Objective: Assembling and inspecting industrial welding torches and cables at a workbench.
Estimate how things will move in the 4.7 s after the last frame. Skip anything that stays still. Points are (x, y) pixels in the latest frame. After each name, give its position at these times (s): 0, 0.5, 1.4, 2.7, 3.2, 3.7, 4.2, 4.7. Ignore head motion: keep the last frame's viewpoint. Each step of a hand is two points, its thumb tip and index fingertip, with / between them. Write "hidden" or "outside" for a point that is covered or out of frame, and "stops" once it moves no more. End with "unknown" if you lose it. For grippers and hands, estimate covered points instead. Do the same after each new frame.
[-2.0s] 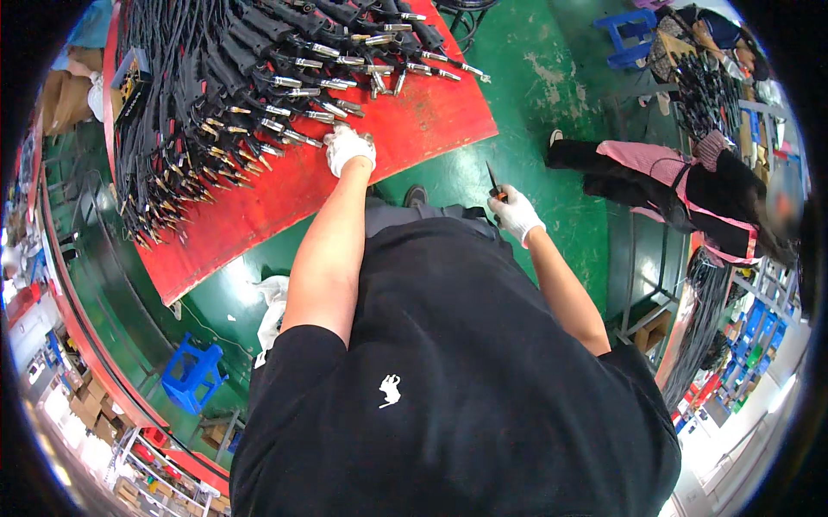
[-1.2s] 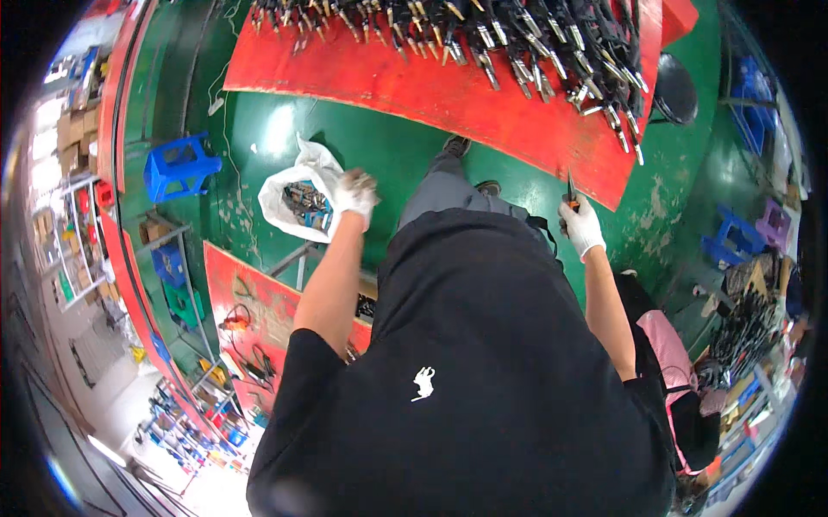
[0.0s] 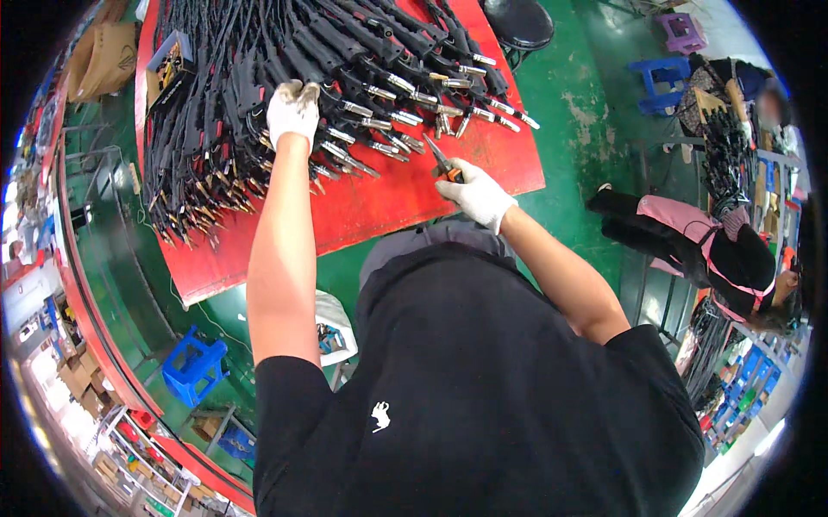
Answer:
orange-handled pliers: (445, 164) (422, 147) (360, 140) (436, 184) (457, 191) (426, 122) (432, 120) (420, 108)
silver torch nozzle: (358, 110) (358, 110) (311, 105) (403, 165) (410, 172) stops
black welding torch: (300, 75) (315, 73) (282, 72) (282, 81) (283, 80) hidden hidden hidden
left hand: (318, 82)/(306, 85) (330, 64)/(317, 72) (305, 51)/(307, 55) (309, 63)/(279, 72) (315, 66)/(281, 68) (339, 41)/(317, 51) (336, 40)/(309, 45) (333, 41)/(316, 54)
right hand: (442, 186)/(441, 176) (417, 168)/(418, 156) (358, 160)/(356, 159) (441, 201)/(445, 194) (465, 207)/(466, 201) (429, 140)/(433, 132) (433, 132)/(434, 122) (418, 122)/(420, 116)

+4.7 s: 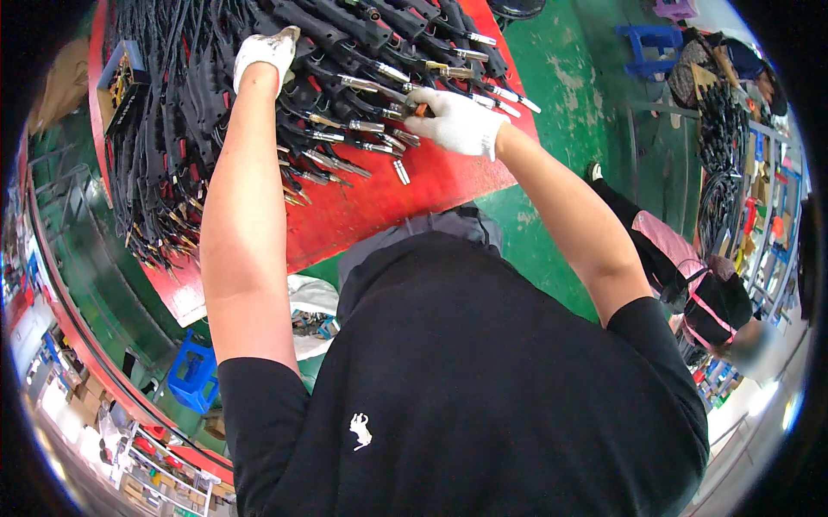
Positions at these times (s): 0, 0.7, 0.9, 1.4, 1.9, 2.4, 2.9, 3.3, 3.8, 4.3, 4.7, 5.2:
orange-handled pliers: (410, 103) (437, 197) (468, 185) (458, 204) (440, 108) (440, 102) (395, 105) (484, 166) (464, 191) (387, 160) (381, 152) (369, 149)
silver torch nozzle: (358, 83) (392, 170) (442, 166) (436, 170) (436, 170) (436, 170) (436, 170) (436, 170) (436, 170) hidden hidden hidden
silver torch nozzle: (392, 72) (392, 72) (392, 72) (392, 72) (392, 72) (392, 72) (341, 74) (458, 132) (428, 172) hidden hidden hidden
black welding torch: (278, 48) (237, 62) (265, 51) (274, 48) hidden hidden hidden hidden hidden hidden hidden hidden
black welding torch: (320, 31) (320, 31) (320, 31) (320, 31) (322, 28) (318, 29) (284, 32) (295, 31) (303, 25) hidden hidden hidden
left hand: (296, 30)/(278, 47) (258, 38)/(240, 57) (279, 30)/(262, 49) (299, 33)/(267, 41) (337, 13)/(302, 10) (333, 11)/(299, 19) (312, 21)/(301, 25) (315, 13)/(298, 23) (234, 51)/(232, 61) (255, 90)/(245, 98) (267, 97)/(252, 99) (261, 98)/(262, 94)
right hand: (409, 123)/(410, 111) (440, 217)/(439, 207) (468, 204)/(470, 191) (469, 215)/(467, 207) (439, 127)/(440, 117) (440, 115)/(440, 105) (397, 128)/(401, 112) (480, 186)/(482, 179) (471, 210)/(471, 200) (395, 181)/(396, 164) (387, 174)/(389, 162) (377, 168)/(377, 156)

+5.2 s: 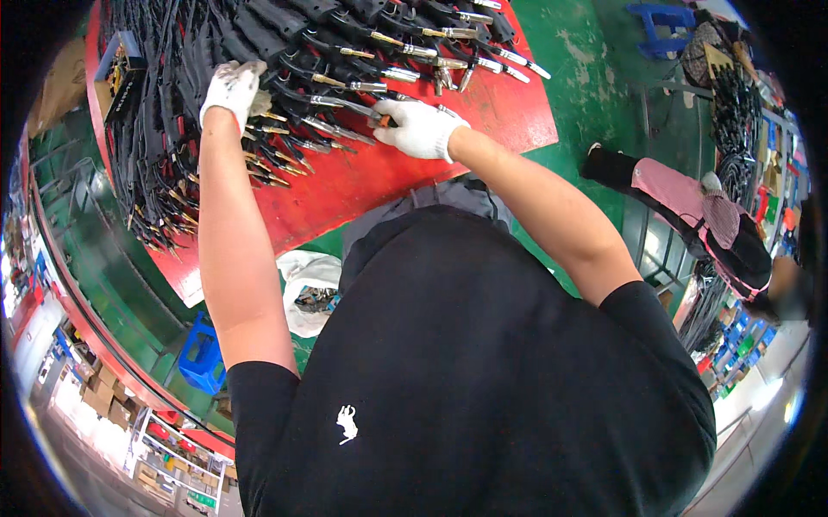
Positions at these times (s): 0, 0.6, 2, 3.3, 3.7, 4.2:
orange-handled pliers: (374, 115) (345, 131) (426, 106) (410, 109) (367, 128) (398, 126)
silver torch nozzle: (367, 87) (367, 87) (367, 87) (346, 87) (313, 100) (351, 96)
silver torch nozzle: (327, 101) (298, 110) (324, 115) stops
black welding torch: hidden hidden (277, 54) (260, 61) (254, 54) (275, 44)
left hand: (262, 70)/(263, 67) (256, 34)/(247, 61) (285, 37)/(273, 49) (276, 63)/(264, 48) (264, 26)/(253, 53) (279, 20)/(264, 44)
right hand: (382, 134)/(382, 123) (362, 165)/(368, 156) (441, 124)/(439, 105) (404, 129)/(402, 126) (359, 156)/(360, 151) (392, 157)/(404, 158)

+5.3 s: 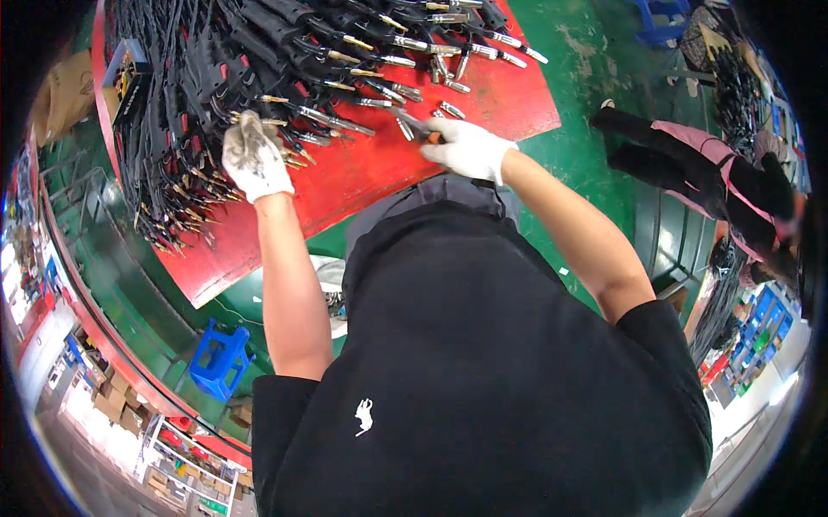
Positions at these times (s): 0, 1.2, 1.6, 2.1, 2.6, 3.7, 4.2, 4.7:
orange-handled pliers: (423, 129) (352, 130) (361, 116) (348, 117) (478, 143) (515, 142) (497, 60) (490, 41)
silver torch nozzle: (314, 115) (313, 115) (310, 95) (312, 91) (450, 115) (472, 118) stops
left hand: (250, 114)/(262, 121) (268, 116)/(279, 118) (246, 59)/(248, 73) (256, 57)/(240, 82) (250, 65)/(227, 96) (358, 89)/(350, 84) (380, 9)/(381, 14) (375, 26)/(377, 29)
right hand: (427, 153)/(428, 143) (359, 151)/(361, 145) (352, 133)/(353, 134) (336, 141)/(346, 144) (484, 163)/(482, 159) (524, 159)/(522, 150) (501, 77)/(498, 64) (510, 51)/(500, 45)

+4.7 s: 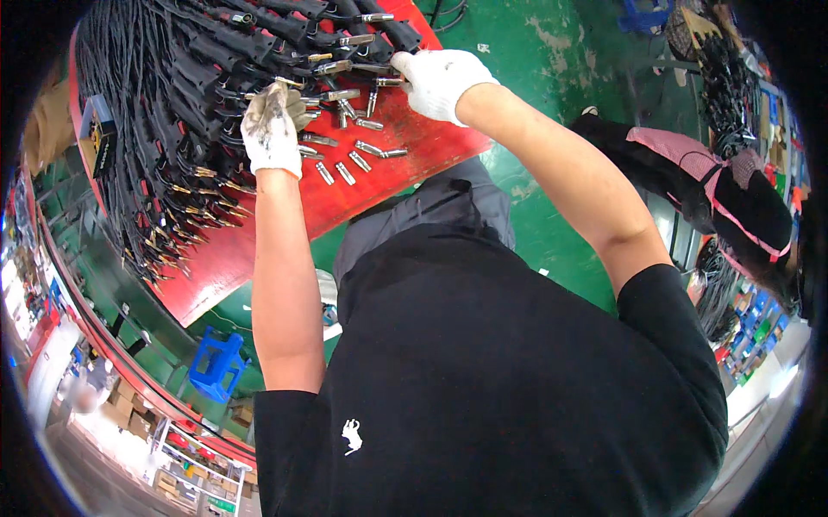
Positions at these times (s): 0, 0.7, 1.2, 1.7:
orange-handled pliers: (399, 75) (386, 66) (376, 78) (363, 91)
silver torch nozzle: (318, 87) (331, 69) (315, 76) (309, 84)
black welding torch: (220, 56) (238, 65) stops
left hand: (279, 85)/(287, 83) (279, 70)/(298, 85) (262, 61)/(242, 100) (264, 49)/(236, 81)
right hand: (420, 82)/(414, 75) (393, 90)/(394, 89) (375, 100)/(381, 100) (361, 119)/(370, 121)

